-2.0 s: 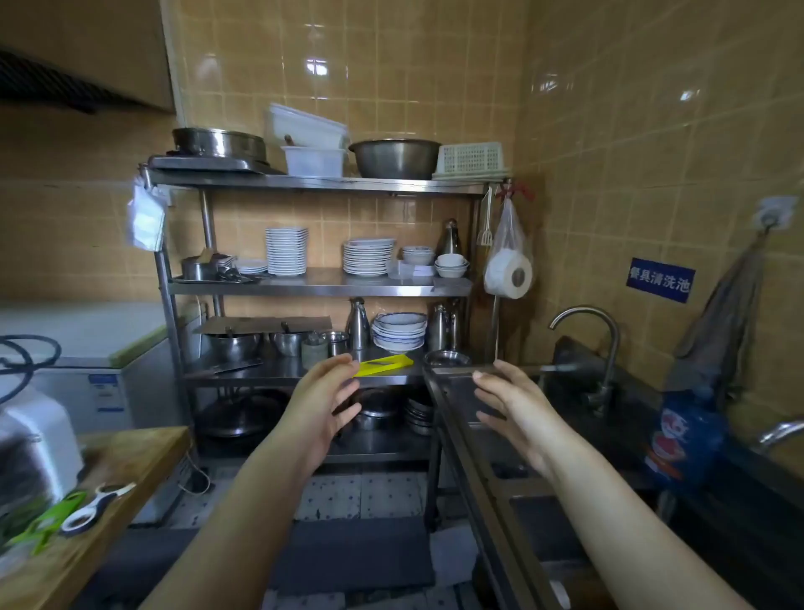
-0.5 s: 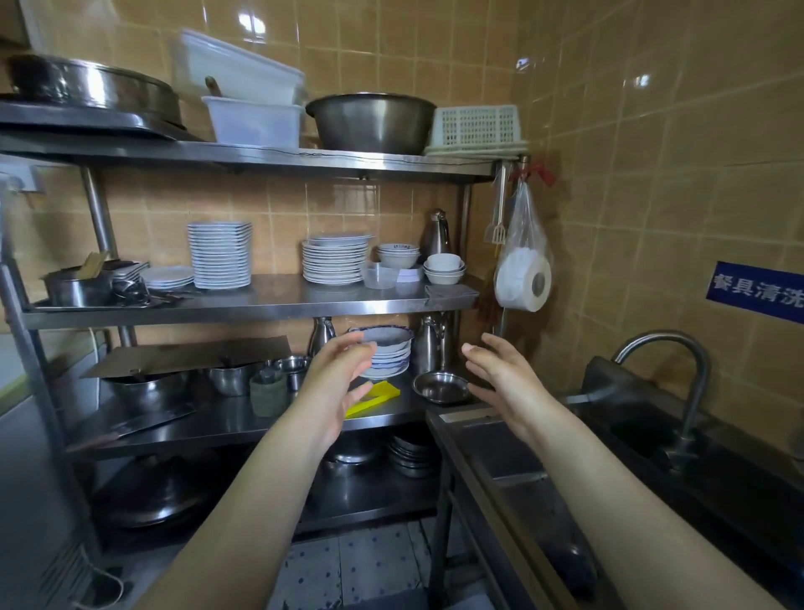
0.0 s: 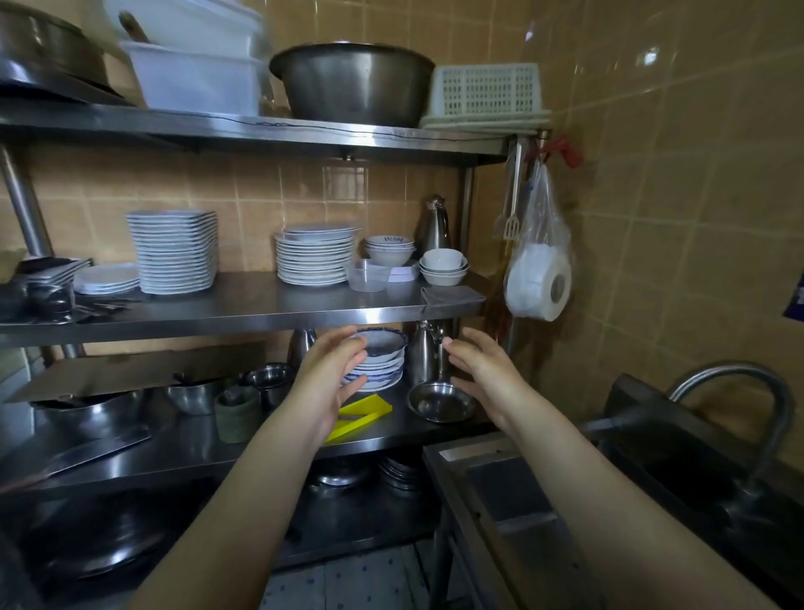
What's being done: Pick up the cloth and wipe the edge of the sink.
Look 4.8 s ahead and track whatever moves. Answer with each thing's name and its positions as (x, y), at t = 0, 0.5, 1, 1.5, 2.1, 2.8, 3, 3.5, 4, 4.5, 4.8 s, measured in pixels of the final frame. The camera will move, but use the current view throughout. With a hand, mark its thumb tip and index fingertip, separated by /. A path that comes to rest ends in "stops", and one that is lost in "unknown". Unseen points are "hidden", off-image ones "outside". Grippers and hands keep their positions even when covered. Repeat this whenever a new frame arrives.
gray cleaning cloth: (451, 296) (451, 296) (451, 296) (451, 296) (452, 300) (452, 297) (450, 294) (446, 293) (460, 297) (470, 365) (452, 401)
left hand: (365, 338)/(360, 328) (342, 293)/(338, 286) (358, 288)/(356, 282) (405, 278)/(404, 273) (420, 280)/(418, 276) (426, 279)/(426, 274) (428, 280)/(427, 274) (427, 279)/(428, 274) (446, 287)/(445, 277) (448, 342)/(452, 331) (434, 383)/(438, 371)
right hand: (442, 339)/(457, 327) (401, 298)/(421, 294) (407, 292)/(427, 292) (445, 280)/(460, 280) (462, 287)/(479, 290) (459, 285)/(465, 289) (458, 282)/(462, 285) (459, 273)/(464, 281) (475, 280)/(478, 285) (489, 353)/(485, 356) (474, 388)/(467, 385)

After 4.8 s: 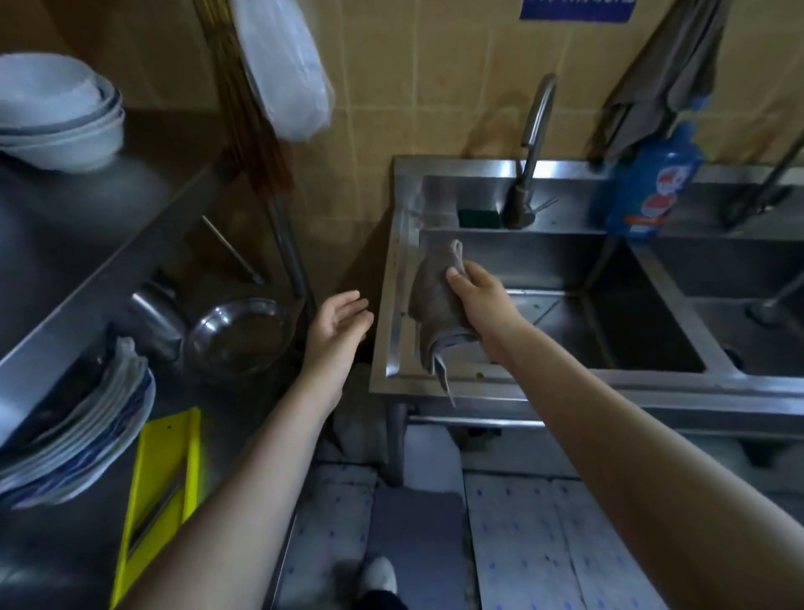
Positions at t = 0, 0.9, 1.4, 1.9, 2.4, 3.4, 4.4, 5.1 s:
gray cleaning cloth: (442, 306) (428, 372) (405, 371) (402, 370) (405, 369) (401, 357) (400, 333) (402, 296)
left hand: (368, 312)/(361, 291) (371, 346)/(373, 334) (372, 347)/(374, 337) (373, 345)/(377, 339) (375, 342)/(376, 336) (377, 339)/(379, 329) (378, 333)/(387, 328) (375, 307)/(385, 313)
right hand: (447, 267)/(438, 271) (454, 349)/(451, 352) (396, 355)/(409, 340) (399, 356)/(407, 333) (390, 353)/(395, 332) (388, 341)/(394, 319) (383, 321)/(384, 303) (388, 283)/(387, 269)

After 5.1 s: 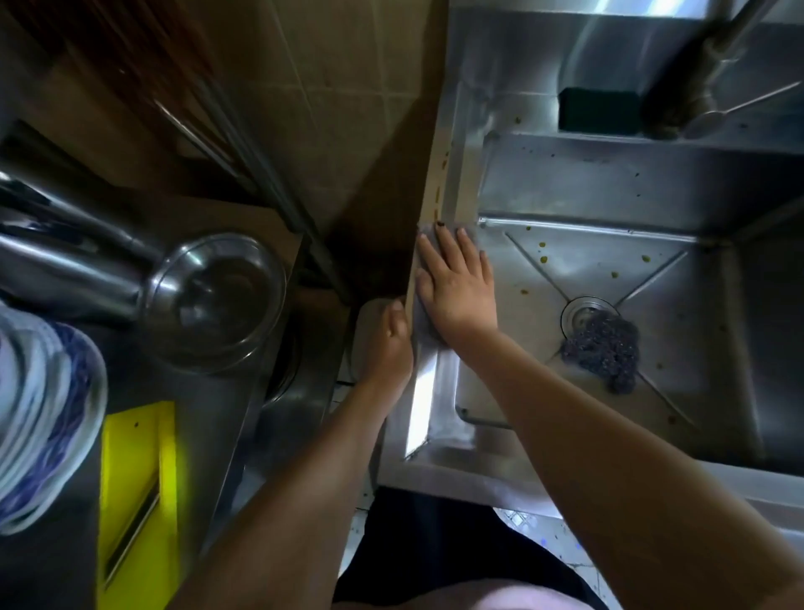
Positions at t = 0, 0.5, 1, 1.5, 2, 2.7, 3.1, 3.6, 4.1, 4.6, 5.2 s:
gray cleaning cloth: (443, 277) (441, 305) (448, 270) (448, 265) (445, 284) (447, 257) (446, 287) (453, 222) (453, 196) (460, 167) (459, 171)
left hand: (397, 304)/(414, 305) (403, 303)/(420, 304) (403, 304)/(426, 311) (404, 303)/(422, 305) (403, 305)/(419, 298) (402, 302)/(416, 306) (399, 297)/(407, 292) (414, 208)/(423, 209) (428, 200)/(431, 179) (430, 200)/(422, 181) (430, 196)/(430, 172)
right hand: (421, 265)/(422, 230) (418, 300)/(420, 263) (424, 257)/(432, 223) (426, 251)/(432, 217) (420, 278)/(424, 242) (418, 251)/(434, 214) (445, 275)/(447, 248) (462, 191)/(463, 164) (436, 196)/(436, 167) (442, 156)/(443, 134) (439, 166)/(437, 144)

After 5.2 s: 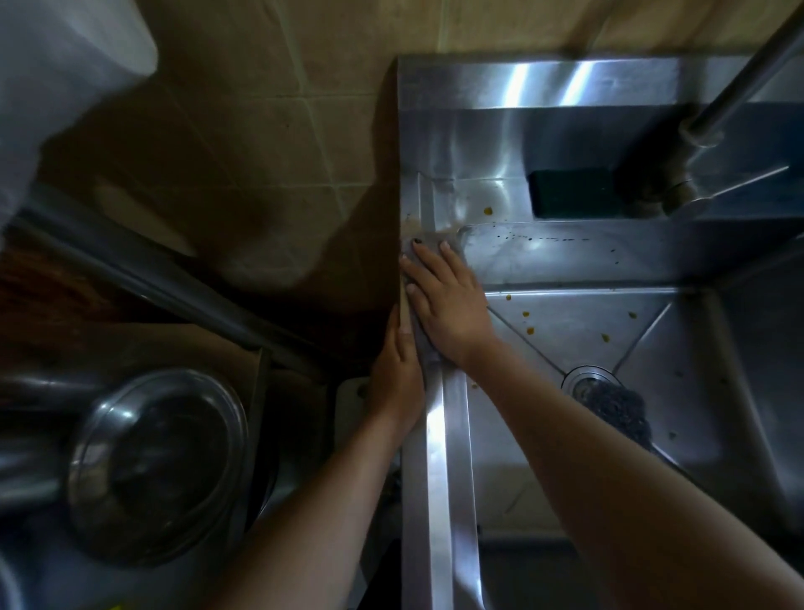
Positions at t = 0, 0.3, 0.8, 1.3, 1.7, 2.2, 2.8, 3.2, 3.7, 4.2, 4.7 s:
gray cleaning cloth: (435, 283) (429, 260) (427, 281) (436, 256) (435, 251) (435, 235) (457, 317) (486, 243) (474, 211) (500, 209) (472, 205)
left hand: (407, 321)/(402, 289) (406, 324)/(397, 298) (407, 319)/(400, 288) (405, 326)/(397, 302) (408, 324)/(401, 300) (406, 328)/(399, 303) (402, 310)/(398, 297) (411, 228)/(393, 203) (420, 227)/(397, 200) stops
right hand: (411, 282)/(404, 253) (406, 259)/(400, 233) (403, 282)/(398, 253) (409, 250)/(410, 220) (409, 244)/(409, 214) (407, 234)/(414, 199) (458, 290)/(457, 263) (493, 218)/(492, 189) (451, 216)/(452, 189) (479, 210)/(488, 181) (453, 215)/(454, 185)

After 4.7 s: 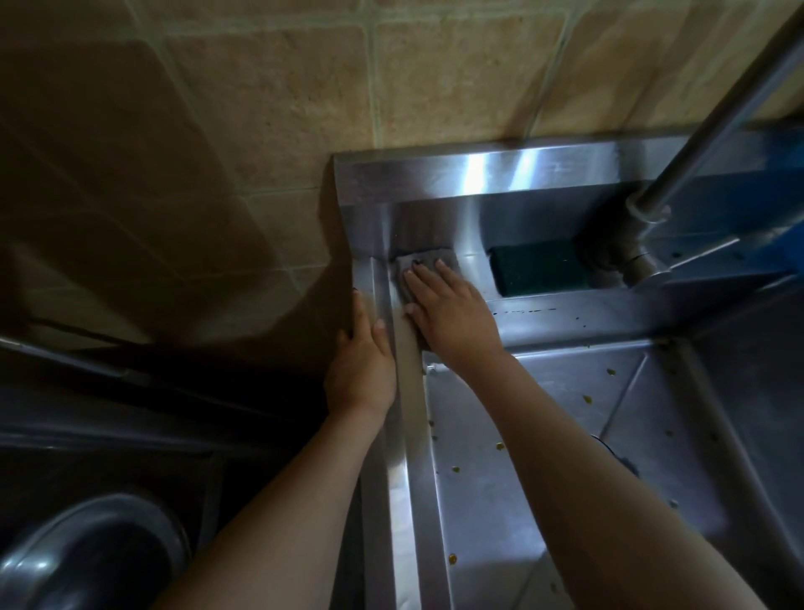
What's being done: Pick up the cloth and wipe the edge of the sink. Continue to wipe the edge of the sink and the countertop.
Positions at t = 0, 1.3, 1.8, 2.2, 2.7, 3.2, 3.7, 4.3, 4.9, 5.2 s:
gray cleaning cloth: (430, 287) (459, 366) (543, 504) outside outside outside outside outside outside outside
left hand: (374, 317)/(351, 287) (382, 318)/(356, 291) (422, 429)/(395, 375) outside/(483, 604) outside outside outside outside outside outside
right hand: (410, 300)/(409, 266) (463, 339)/(461, 314) (563, 462)/(574, 430) outside unknown

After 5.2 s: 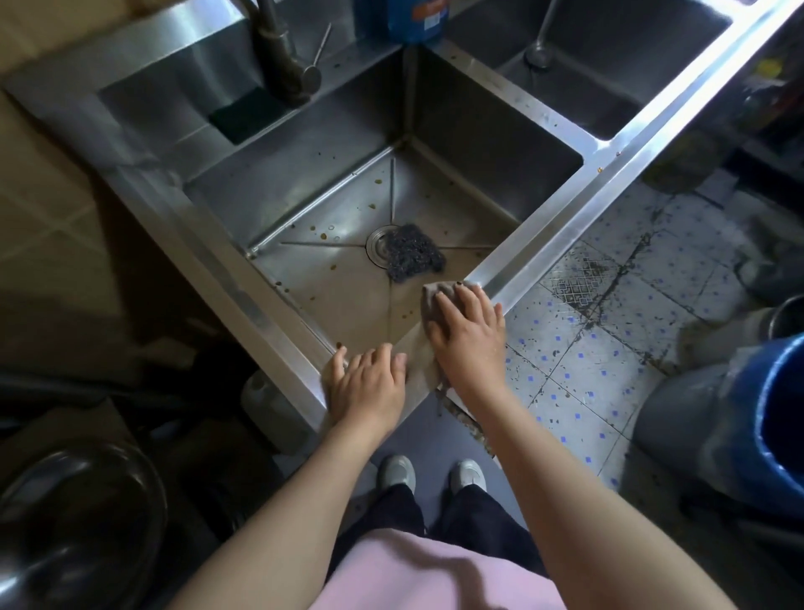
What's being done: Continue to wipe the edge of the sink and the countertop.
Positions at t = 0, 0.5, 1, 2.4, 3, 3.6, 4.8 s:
gray cleaning cloth: (450, 317) (456, 314) (482, 284) (535, 238) (555, 221) (555, 203) (536, 239)
left hand: (395, 351)/(389, 346) (398, 349)/(391, 345) (398, 348)/(389, 342) (482, 266)/(465, 270) (485, 266)/(465, 275) stops
right hand: (433, 320)/(437, 293) (435, 315)/(443, 287) (468, 281)/(474, 254) (522, 238)/(513, 216) (540, 225)/(535, 202) (539, 204)/(535, 182) (526, 245)/(515, 220)

